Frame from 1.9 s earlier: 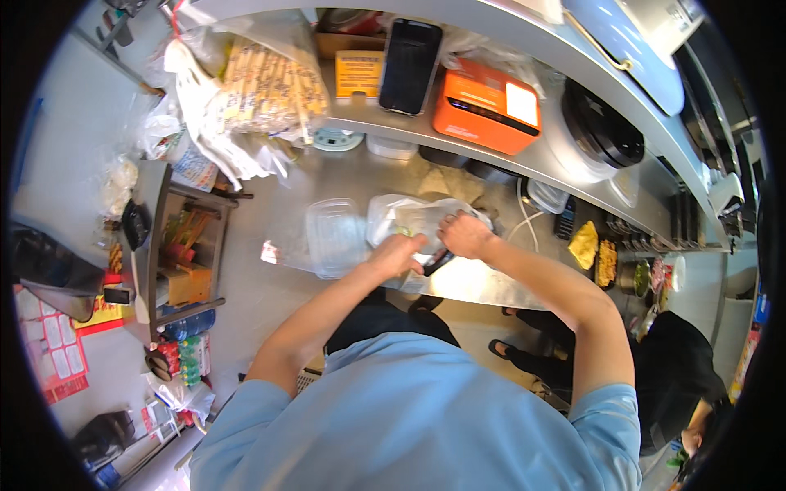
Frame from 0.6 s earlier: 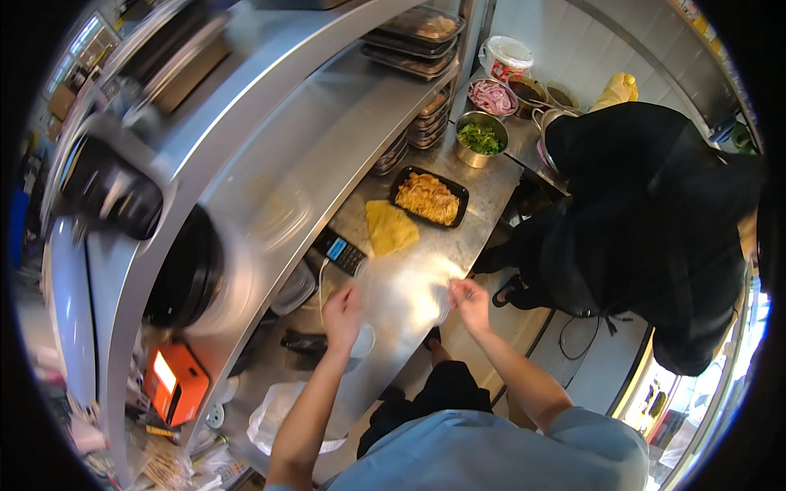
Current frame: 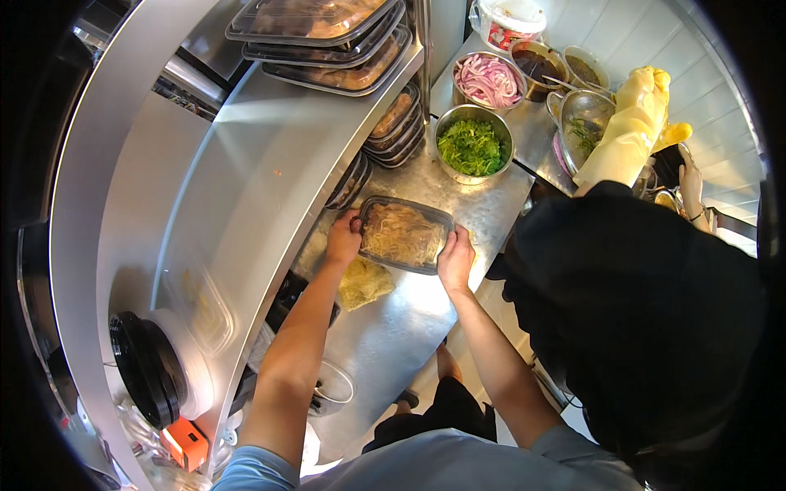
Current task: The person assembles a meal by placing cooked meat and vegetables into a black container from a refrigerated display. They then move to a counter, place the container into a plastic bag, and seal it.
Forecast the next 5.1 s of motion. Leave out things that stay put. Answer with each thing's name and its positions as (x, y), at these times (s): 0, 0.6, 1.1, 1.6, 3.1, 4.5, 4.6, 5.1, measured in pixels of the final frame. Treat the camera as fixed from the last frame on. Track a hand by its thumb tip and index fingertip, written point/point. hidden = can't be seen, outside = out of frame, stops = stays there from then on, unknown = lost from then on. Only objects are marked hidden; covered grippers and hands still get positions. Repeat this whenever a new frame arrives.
clear plastic lid: (405, 234) (384, 346) (387, 349) (395, 349) (396, 359) (383, 350) (386, 350) (377, 394)
black container filled with food: (405, 236) (383, 349) (385, 353) (393, 352) (384, 360) (384, 360) (384, 360) (378, 396)
yellow cloth: (364, 284) (364, 284) (364, 284) (464, 235) (420, 169) (363, 279) stops
empty black container: hidden hidden (548, 238) (548, 238) (353, 317) (420, 219) stops
left hand: (354, 221)/(357, 211) (347, 358)/(340, 347) (395, 362)/(374, 333) (397, 372)/(377, 340) (346, 338)/(341, 328) (370, 340)/(349, 319) (376, 346)/(353, 325) (351, 408)/(345, 396)
right hand: (453, 232)/(455, 227) (431, 325)/(431, 312) (369, 317)/(370, 289) (452, 244)/(474, 228) (419, 180)/(416, 157) (396, 345)/(399, 315) (396, 346)/(399, 314) (408, 382)/(408, 355)

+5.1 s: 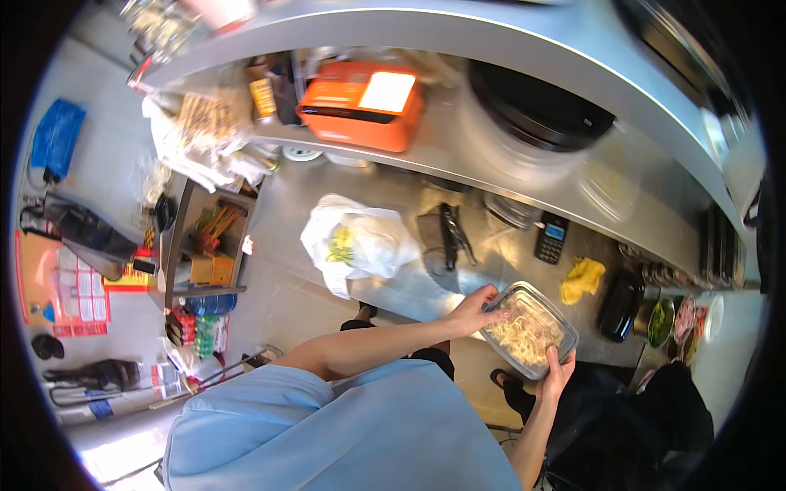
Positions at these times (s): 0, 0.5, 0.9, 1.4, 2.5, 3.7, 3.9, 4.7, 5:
clear plastic lid: (529, 329) (373, 245) (351, 230) (351, 230) (351, 230) hidden hidden hidden hidden
black container filled with food: (529, 330) (372, 246) (350, 231) (350, 231) (350, 231) hidden hidden hidden hidden
white plastic bag with yellow logo: (356, 243) (340, 221) (330, 242) (290, 226) (309, 239) (338, 248) (328, 239) (341, 226) (277, 231)
left hand: (507, 313)/(497, 297) (332, 230)/(332, 217) (279, 205)/(293, 205) (258, 203)/(272, 198) (277, 232)/(294, 207) (310, 232)/(308, 231) (296, 229)/(292, 228) (304, 210)/(303, 214) (246, 201)/(248, 182)
right hand: (546, 347)/(559, 337) (387, 246)/(403, 238) (364, 251)/(386, 258) (208, 161)/(198, 156) (323, 237)/(333, 231) (388, 228)/(387, 231) (381, 239)/(380, 231) (399, 198)/(397, 200) (308, 192)/(313, 183)

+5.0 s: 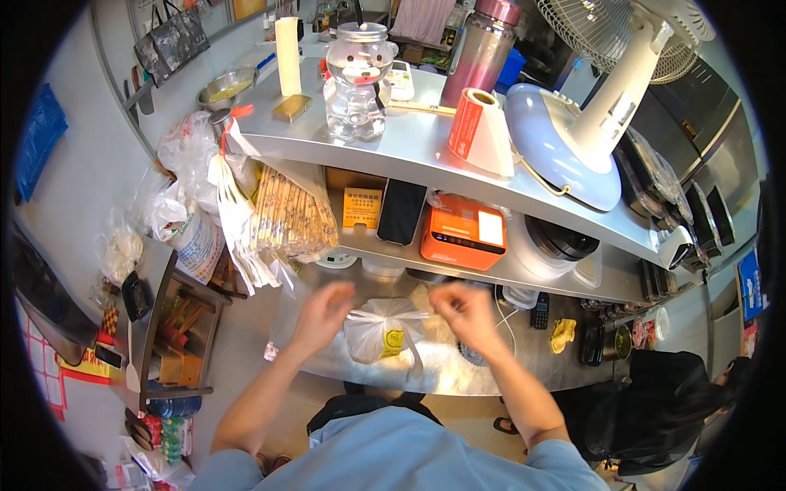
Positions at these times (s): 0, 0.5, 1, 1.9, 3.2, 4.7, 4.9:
roll of red stickers: (478, 126) (481, 129) (480, 133) (468, 142) (468, 142) hidden hidden
red sealing sticker: hidden hidden (487, 134) (401, 289) (377, 310) hidden hidden
left hand: (350, 308)/(350, 288) (476, 113)/(484, 98) (474, 111)/(481, 102) (370, 307)/(368, 300) (352, 298)/(347, 285) outside outside
right hand: (440, 301)/(439, 294) (510, 133)/(524, 131) (503, 124)/(491, 118) (420, 291)/(417, 288) (374, 307)/(381, 299) unknown

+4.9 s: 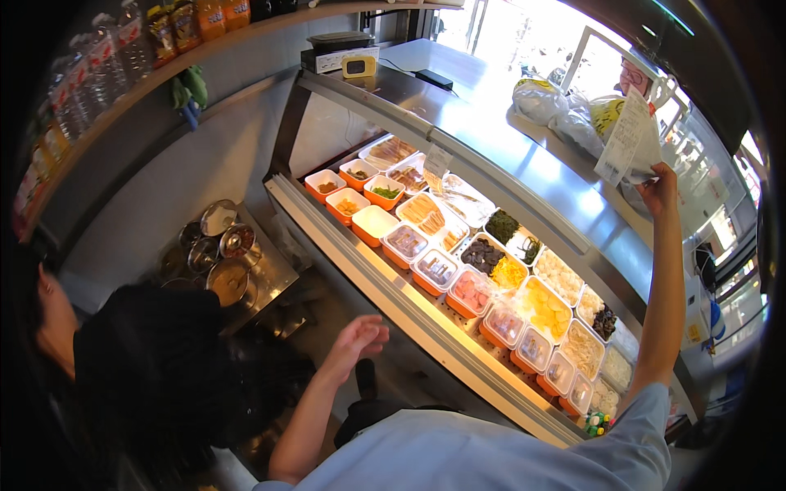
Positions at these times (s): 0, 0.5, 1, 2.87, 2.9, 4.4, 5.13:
white plastic bag with yellow logo: (624, 133) (640, 132) (647, 125) hidden hidden hidden hidden
long paper order slip: (436, 166) (426, 163) (418, 166) (390, 155) (391, 156) hidden hidden
white refrigerator door: hidden hidden hidden hidden hidden (358, 357) (330, 355)
left hand: (376, 330)/(380, 321) (432, 209)/(435, 202) (415, 214)/(434, 215) (362, 193)/(375, 194) (361, 196)/(374, 198) (374, 388)/(358, 381) (328, 379)/(317, 368)
right hand: (654, 166)/(645, 160) (647, 144)/(644, 136) (647, 130)/(647, 125) (384, 261)/(389, 255) (391, 278)/(396, 275) (381, 412)/(382, 398) (412, 318)/(409, 316)

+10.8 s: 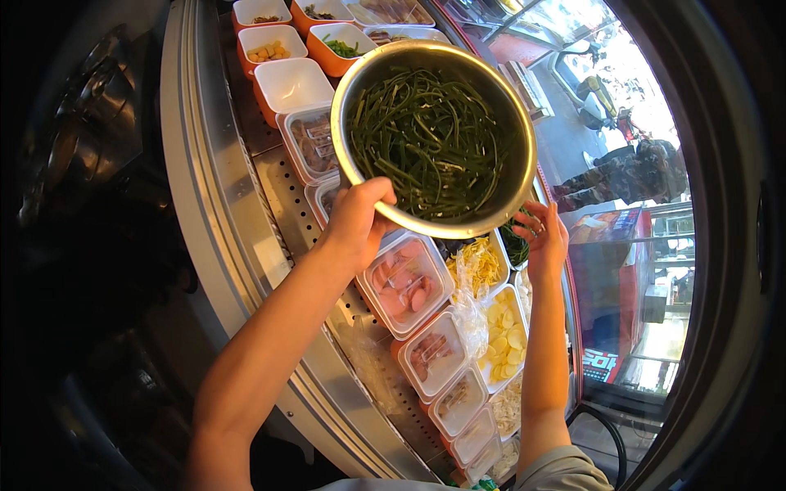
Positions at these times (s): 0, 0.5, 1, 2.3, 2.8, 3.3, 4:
white refrigerator door: hidden hidden (227, 302) (193, 277) (231, 268) (201, 295) hidden
steel bowl of seaweed: (434, 137) (209, 376) (228, 418) (304, 241) hidden hidden hidden
left hand: (384, 199)/(381, 201) (188, 455)/(180, 419) (195, 370)/(201, 358) (159, 317)/(166, 312) (232, 350)/(237, 343) (182, 458)/(180, 447) outside
right hand: (549, 210)/(535, 207) (305, 460)/(302, 427) (261, 445)/(260, 435) (313, 270)/(312, 268) (279, 342)/(276, 343) (251, 412)/(246, 394) (124, 447)/(118, 433)

